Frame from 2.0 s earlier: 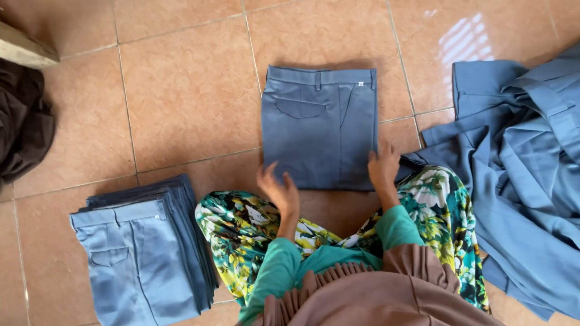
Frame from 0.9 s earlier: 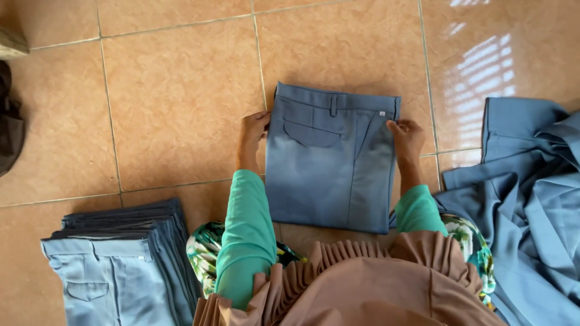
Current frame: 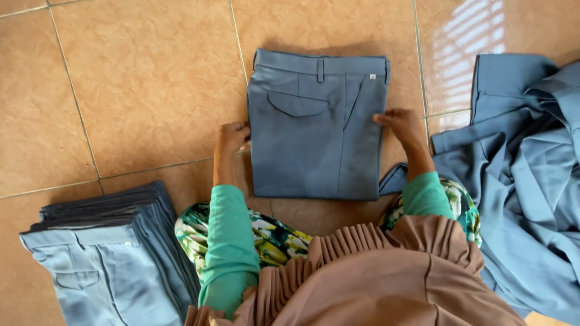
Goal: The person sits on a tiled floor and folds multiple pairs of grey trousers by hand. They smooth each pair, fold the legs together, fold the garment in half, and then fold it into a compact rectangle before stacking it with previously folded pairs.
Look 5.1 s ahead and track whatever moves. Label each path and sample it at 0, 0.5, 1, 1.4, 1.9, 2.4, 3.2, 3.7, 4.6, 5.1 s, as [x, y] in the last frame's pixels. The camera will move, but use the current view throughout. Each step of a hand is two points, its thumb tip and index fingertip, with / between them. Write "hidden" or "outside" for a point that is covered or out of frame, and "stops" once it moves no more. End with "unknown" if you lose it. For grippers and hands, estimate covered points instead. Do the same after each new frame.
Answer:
grey-blue trousers: [317, 127] [317, 124] [319, 121] [321, 127] [324, 126] [311, 137] [149, 227] [121, 270] [118, 280] [118, 280]
left hand: [251, 129]/[249, 131] [255, 159]/[248, 155] [251, 174]/[252, 173] [315, 152]/[310, 132] [289, 169]/[267, 160] [315, 187]/[296, 189] [113, 312]/[96, 286] [165, 315]/[150, 318] [146, 252]/[115, 256] [149, 251]/[120, 253]
right hand: [373, 117]/[382, 119] [365, 156]/[375, 159] [373, 189]/[380, 182] [339, 151]/[351, 130] [365, 148]/[379, 130] [340, 177]/[351, 160] [186, 117]/[184, 87] [135, 220]/[135, 193] [132, 256]/[109, 240] [140, 250]/[115, 236]

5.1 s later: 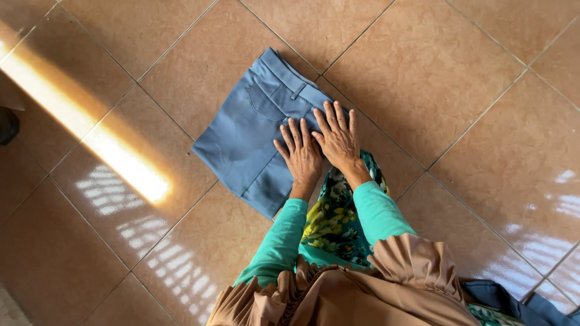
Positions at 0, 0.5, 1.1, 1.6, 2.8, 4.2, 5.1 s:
left hand: [313, 139]/[303, 120] [366, 140]/[363, 116] [419, 166]/[426, 143] [474, 231]/[496, 214] outside outside [548, 320]/[545, 290]
right hand: [313, 133]/[315, 109] [373, 134]/[389, 113] [434, 170]/[461, 159] [501, 245]/[537, 248] outside outside outside

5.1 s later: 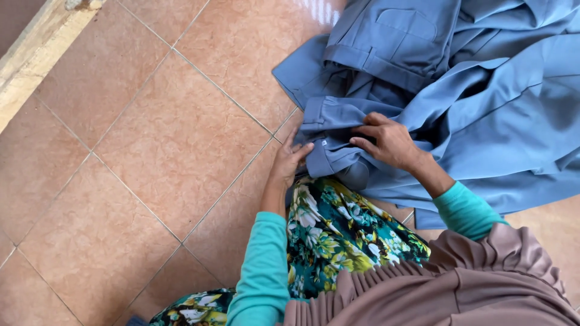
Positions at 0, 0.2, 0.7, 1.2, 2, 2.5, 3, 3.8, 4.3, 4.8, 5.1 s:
grey-blue trousers: [462, 127] [466, 127] [473, 131] [430, 109] [275, 161] [223, 189] [213, 195] [191, 216] [178, 219] [131, 235] [158, 237]
left hand: [312, 144]/[295, 129] [311, 139]/[297, 109] [326, 117]/[324, 100] [255, 84]/[264, 62] [160, 253]/[165, 245] [177, 266]/[194, 281] [166, 254]/[187, 243] [192, 220]/[231, 210] [145, 230]/[150, 224] [72, 305]/[83, 292] [143, 293]/[141, 312]
right hand: [352, 137]/[353, 130] [356, 135]/[362, 121] [363, 116]/[372, 113] [394, 60]/[399, 61] [241, 198]/[243, 202] [196, 242]/[200, 243] [221, 223]/[223, 225] [234, 207]/[236, 208] [268, 164]/[259, 164] [245, 183]/[226, 189] [269, 217]/[252, 209]

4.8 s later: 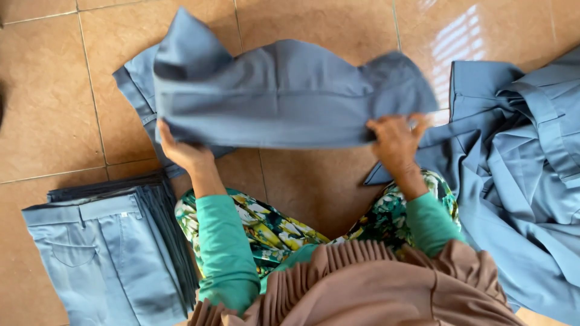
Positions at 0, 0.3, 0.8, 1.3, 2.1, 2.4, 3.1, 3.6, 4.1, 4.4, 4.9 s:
grey-blue trousers: [267, 100] [255, 118] [255, 118] [256, 119] [251, 122] [251, 124] [263, 114] [263, 116] stops
left hand: [157, 118]/[166, 114] [190, 155]/[171, 170] [257, 163]/[262, 148] [282, 157]/[292, 170] [239, 153]/[231, 156] [245, 160]/[237, 166] [276, 105]/[275, 91] [311, 101]/[306, 81] [307, 105]/[297, 84] [311, 134]/[303, 116] [297, 130]/[285, 114]
right hand: [383, 134]/[370, 126] [356, 176]/[344, 158] [366, 133]/[387, 128] [367, 111]/[383, 103] [366, 148]/[377, 146] [359, 151]/[375, 150] [395, 123]/[395, 108] [350, 100]/[358, 84] [380, 108]/[395, 94] [353, 127]/[365, 110] [384, 134]/[399, 132]

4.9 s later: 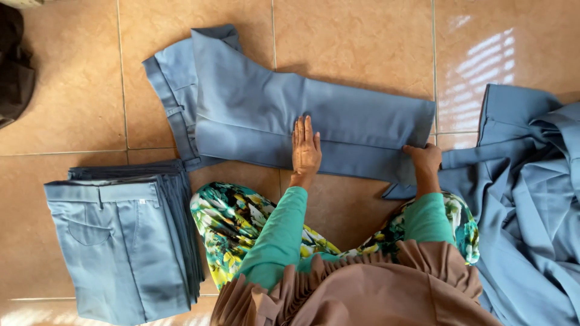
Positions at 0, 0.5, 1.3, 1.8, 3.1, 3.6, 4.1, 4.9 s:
grey-blue trousers: [281, 118] [336, 119] [305, 121] [311, 119] [296, 118] [306, 115] [312, 120] [308, 124]
left hand: [317, 134]/[307, 117] [398, 143]/[395, 129] [364, 127]/[366, 115] [293, 118]/[310, 124] [318, 118]/[312, 100] [315, 143]/[305, 126] [337, 140]/[340, 133] [261, 139]/[261, 136]
right hand: [404, 147]/[419, 147] [530, 134]/[535, 118] [331, 110]/[340, 79] [306, 120]/[317, 105] [403, 126]/[420, 112] [436, 139]/[439, 129] [324, 120]/[350, 92] [305, 131]/[305, 113]

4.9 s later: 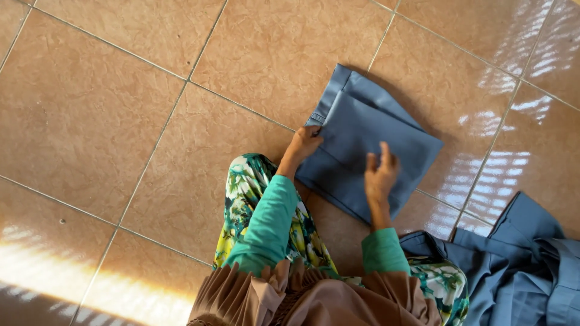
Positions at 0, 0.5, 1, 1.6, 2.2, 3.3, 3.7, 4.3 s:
grey-blue trousers: [364, 149] [367, 142] [361, 149] [358, 149] [359, 149] [359, 149] [359, 149] [359, 160]
left hand: [321, 142]/[321, 139] [314, 144]/[303, 120] [337, 114]/[339, 93] [354, 102]/[355, 81] [348, 163]/[351, 142] [359, 168]/[368, 152] [322, 144]/[323, 126] [325, 168]/[309, 155]
right hand: [371, 157]/[383, 143] [393, 158]/[404, 146] [399, 140]/[415, 126] [403, 124]/[421, 111] [386, 169]/[402, 157] [362, 165]/[376, 151] [385, 169]/[401, 156] [339, 220]/[368, 187]

